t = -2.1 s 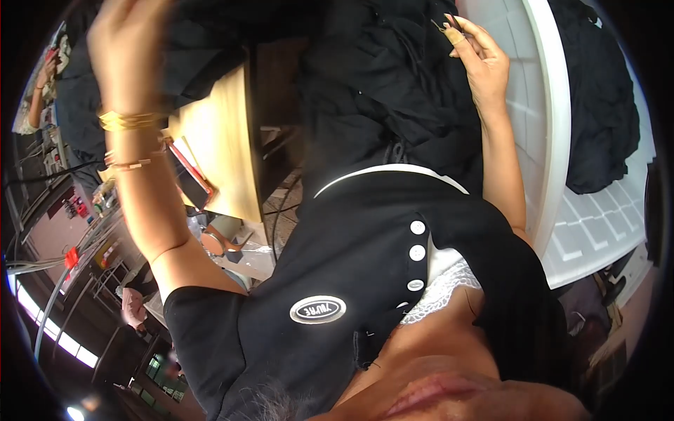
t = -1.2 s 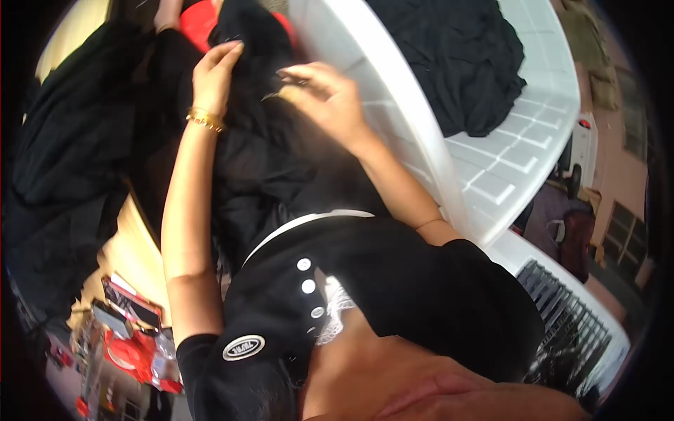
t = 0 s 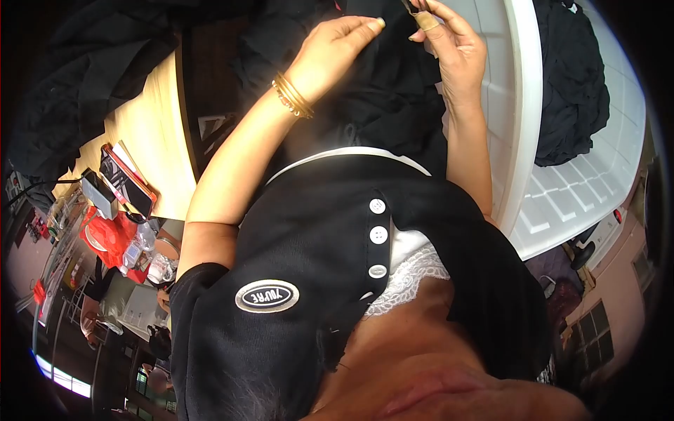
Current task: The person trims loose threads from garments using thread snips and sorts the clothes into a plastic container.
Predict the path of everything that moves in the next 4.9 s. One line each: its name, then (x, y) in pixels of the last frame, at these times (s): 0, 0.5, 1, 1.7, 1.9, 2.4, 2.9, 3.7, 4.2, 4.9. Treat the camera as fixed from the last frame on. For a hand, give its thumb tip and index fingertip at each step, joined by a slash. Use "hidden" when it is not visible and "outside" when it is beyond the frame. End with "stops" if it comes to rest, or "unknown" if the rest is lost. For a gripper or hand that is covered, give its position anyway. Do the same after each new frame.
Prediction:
black thread snips: (413, 8) (416, 16) (460, 17) (445, 14) (438, 8) (462, 4) (455, 13) outside (424, 10) (447, 16)
black shirt: (374, 74) (378, 69) (376, 32) (378, 46) (382, 51) (392, 60) (382, 58) (389, 59) (375, 66) (379, 71)
left hand: (377, 30)/(377, 27) (368, 23)/(369, 22) outside outside outside (382, 9)/outside (369, 4)/outside (382, 7)/outside (361, 16)/outside (362, 25)/(367, 14)
right hand: (418, 16)/outside (414, 27)/(411, 9) (423, 18)/outside (413, 18)/outside (419, 15)/outside (429, 8)/(434, 1) (422, 11)/outside (403, 9)/outside (383, 12)/(386, 0) (406, 13)/outside

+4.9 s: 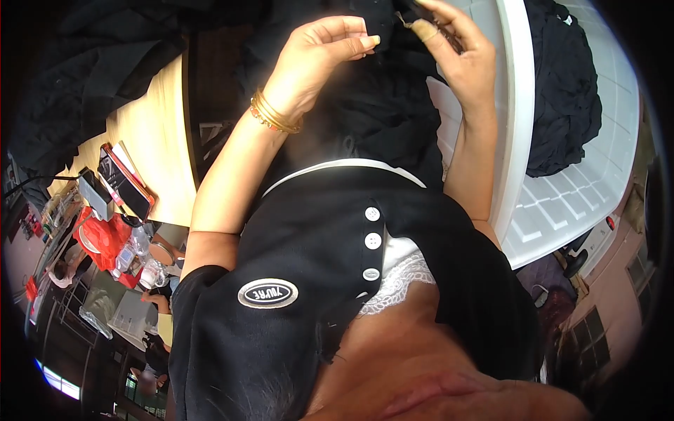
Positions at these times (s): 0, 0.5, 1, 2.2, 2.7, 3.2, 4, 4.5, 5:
black thread snips: (447, 34) (410, 42) hidden (460, 27) (449, 26) (440, 25) (455, 41) (572, 109) (565, 143)
black shirt: (379, 84) (373, 90) (352, 93) hidden (87, 15) (97, 17) hidden hidden hidden
pile of black shirts: (84, 74) (84, 74) (84, 74) (84, 74) (84, 74) (107, 35) hidden hidden hidden
right hand: (408, 30)/(414, 2) (395, 53)/(387, 22) (400, 54)/(390, 30) (444, 30)/(447, 5) unknown

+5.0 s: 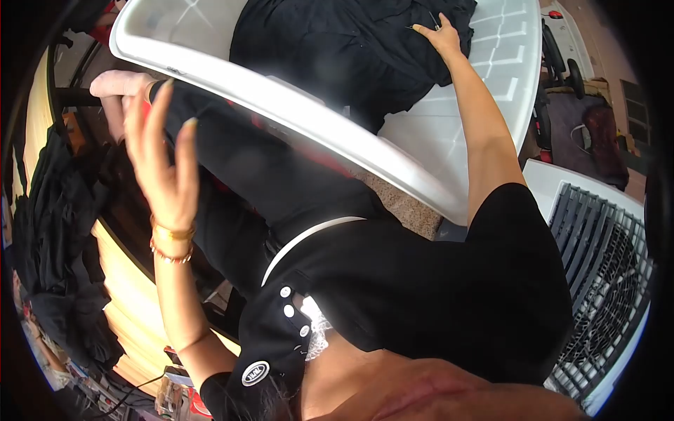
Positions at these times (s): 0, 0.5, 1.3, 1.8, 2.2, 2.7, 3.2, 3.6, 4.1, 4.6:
black thread snips: (437, 23) (428, 14) (406, 30) outside (251, 107) (147, 329) (237, 100) (314, 16) outside outside
bunch of black shirts: (353, 53) (353, 53) (360, 46) (364, 170) (152, 183) (186, 157) (192, 133) (193, 150) (197, 129) (213, 123)
left hand: (182, 124)/(165, 85) (272, 79)/(270, 72) (273, 78)/(271, 73) (274, 78)/(253, 35) (121, 279)/(98, 229) (133, 332)/(117, 298) (208, 163)/(141, 138) (171, 211)/(154, 185) (137, 208)/(141, 188) (157, 173)/(162, 164)
right hand: (415, 25)/(439, 15) (407, 18)/(444, 1) (395, 41)/(403, 36) outside (120, 360)/(99, 276) (192, 347)/(176, 308) outside (292, 30)/(304, 23) outside outside

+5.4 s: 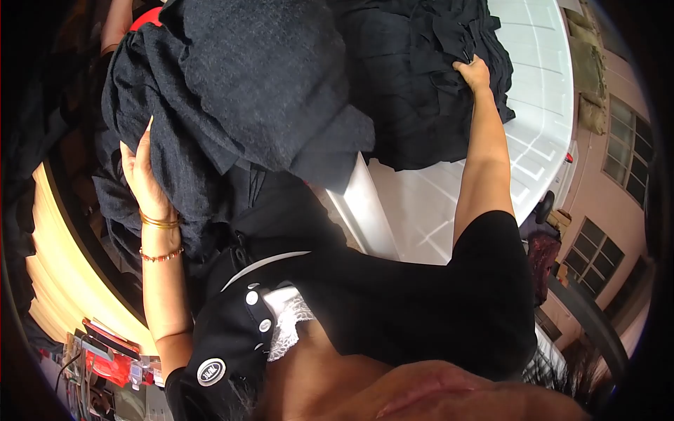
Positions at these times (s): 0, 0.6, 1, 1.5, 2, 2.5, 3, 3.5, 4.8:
black thread snips: (469, 58) (485, 94) (471, 128) (375, 401) hidden hidden hidden hidden hidden
bunch of black shirts: (226, 105) (210, 106) (210, 100) (172, 261) (172, 261) (172, 261) (172, 261) (172, 261) hidden
black shirts with white label: (421, 84) (425, 96) (421, 116) (104, 15) (198, 103) (225, 119) (234, 122) (111, 273) (111, 273)
black buttoned shirt: hidden hidden hidden hidden (411, 94) (411, 94) (428, 91) (446, 112) (177, 229)
left hand: (139, 133)/(149, 117) (140, 130)/(144, 112) (147, 127)/(143, 111) (259, 179)/(196, 101) (36, 255)/(32, 214) (88, 213)/(93, 198) (89, 219)/(101, 211) (98, 234)/(74, 212) (149, 294)/(133, 270)
right hand: (454, 64)/(465, 56) (467, 95)/(473, 86) (457, 127)/(461, 119) outside/(311, 388) (478, 75)/(493, 69) (438, 55)/(475, 59) (456, 77)/(465, 73) (476, 118)/(479, 106) unknown

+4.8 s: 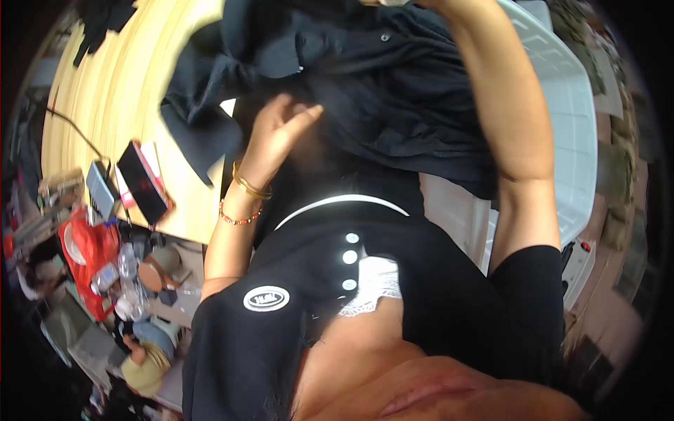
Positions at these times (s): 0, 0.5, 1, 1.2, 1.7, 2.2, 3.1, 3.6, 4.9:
black thread snips: hidden (450, 70) (413, 108) (420, 107) (447, 82) (498, 66) (437, 86) (433, 83) (435, 74)
black buttoned shirt: (390, 84) (386, 92) (385, 87) (397, 81) (405, 92) (431, 103) (406, 108) (407, 108) (409, 97)
left hand: (310, 115)/(308, 94) (314, 85)/(313, 66) (313, 101)/(317, 85) (371, 107)/(389, 92) (392, 52)/(396, 26) (412, 75)/(420, 61) (397, 65)/(407, 61) (401, 74)/(408, 60) (404, 64)/(412, 72)
right hand: outside (426, 77)/(419, 62) (385, 122)/(378, 110) (389, 128)/(380, 112) (407, 91)/(405, 79) (472, 64)/(466, 60) (427, 95)/(422, 66) (431, 97)/(423, 73) (430, 88)/(427, 62)

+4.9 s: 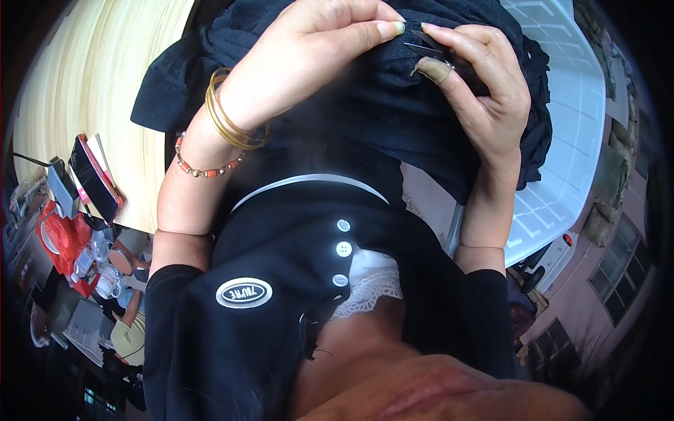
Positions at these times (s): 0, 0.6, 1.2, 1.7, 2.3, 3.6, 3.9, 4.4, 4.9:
black thread snips: (437, 49) (531, 53) (597, 117) (522, 80) (509, 75) hidden hidden hidden (484, 35)
black shirts with white label: (168, 95) (168, 95) (168, 95) (168, 95) (357, 92) (315, 64) stops
black buttoned shirt: (390, 79) (437, 30) outside outside stops
left hand: (388, 28)/(401, 40) (308, 53)/(348, 22) unknown
right hand: (425, 67)/(427, 29) (510, 54)/(521, 25) (593, 124)/(600, 88) (537, 50)/(528, 25) (522, 35)/(511, 16) (496, 33)/(486, 16) stops

